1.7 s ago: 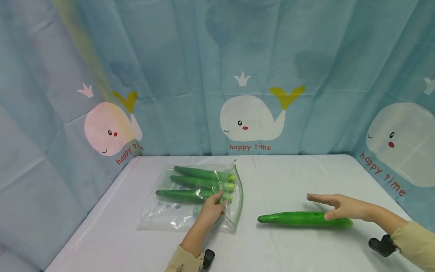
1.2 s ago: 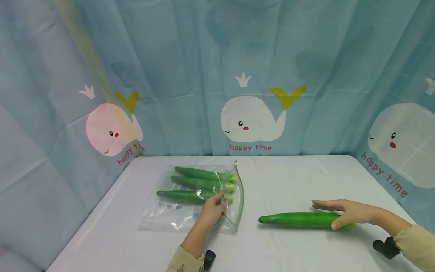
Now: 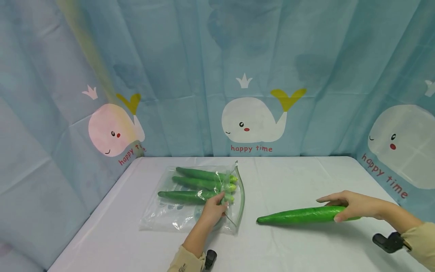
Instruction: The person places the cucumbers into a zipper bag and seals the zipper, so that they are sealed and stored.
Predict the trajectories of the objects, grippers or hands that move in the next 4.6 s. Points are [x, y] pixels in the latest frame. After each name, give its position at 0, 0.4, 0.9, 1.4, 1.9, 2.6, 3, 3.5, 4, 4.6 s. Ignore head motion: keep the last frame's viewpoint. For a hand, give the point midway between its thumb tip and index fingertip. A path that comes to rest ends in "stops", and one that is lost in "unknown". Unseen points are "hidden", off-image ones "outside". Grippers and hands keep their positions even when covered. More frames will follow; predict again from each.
green cucumber: [308, 216] [298, 206] [286, 207] [279, 207] [271, 208] [258, 208] [254, 206] [248, 205] [242, 205] [237, 206]
right hand: [323, 212] [319, 201] [302, 203] [293, 203] [287, 204] [273, 203] [273, 200] [273, 202] [267, 203] [265, 205]

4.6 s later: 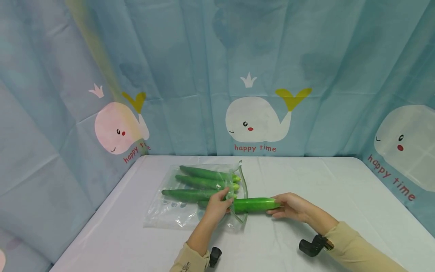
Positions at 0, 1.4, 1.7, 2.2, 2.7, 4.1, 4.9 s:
green cucumber: [240, 205] [225, 205] [221, 205] [216, 205] [206, 205] [197, 207] [197, 207]
left hand: [227, 194] [227, 194] [227, 194] [227, 194] [227, 193] [230, 188] [233, 160]
right hand: [268, 204] [258, 205] [254, 206] [252, 204] [245, 202] [238, 170] [235, 166]

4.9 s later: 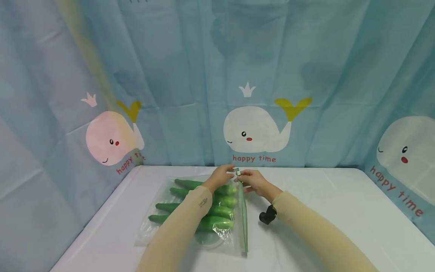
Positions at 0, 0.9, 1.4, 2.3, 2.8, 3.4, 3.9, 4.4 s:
left hand: [231, 171] [227, 169] [229, 173] [226, 169] [224, 168] [223, 167] stops
right hand: [233, 177] [232, 183] [232, 184] [235, 197] [236, 202] [237, 208] [238, 217] [239, 230]

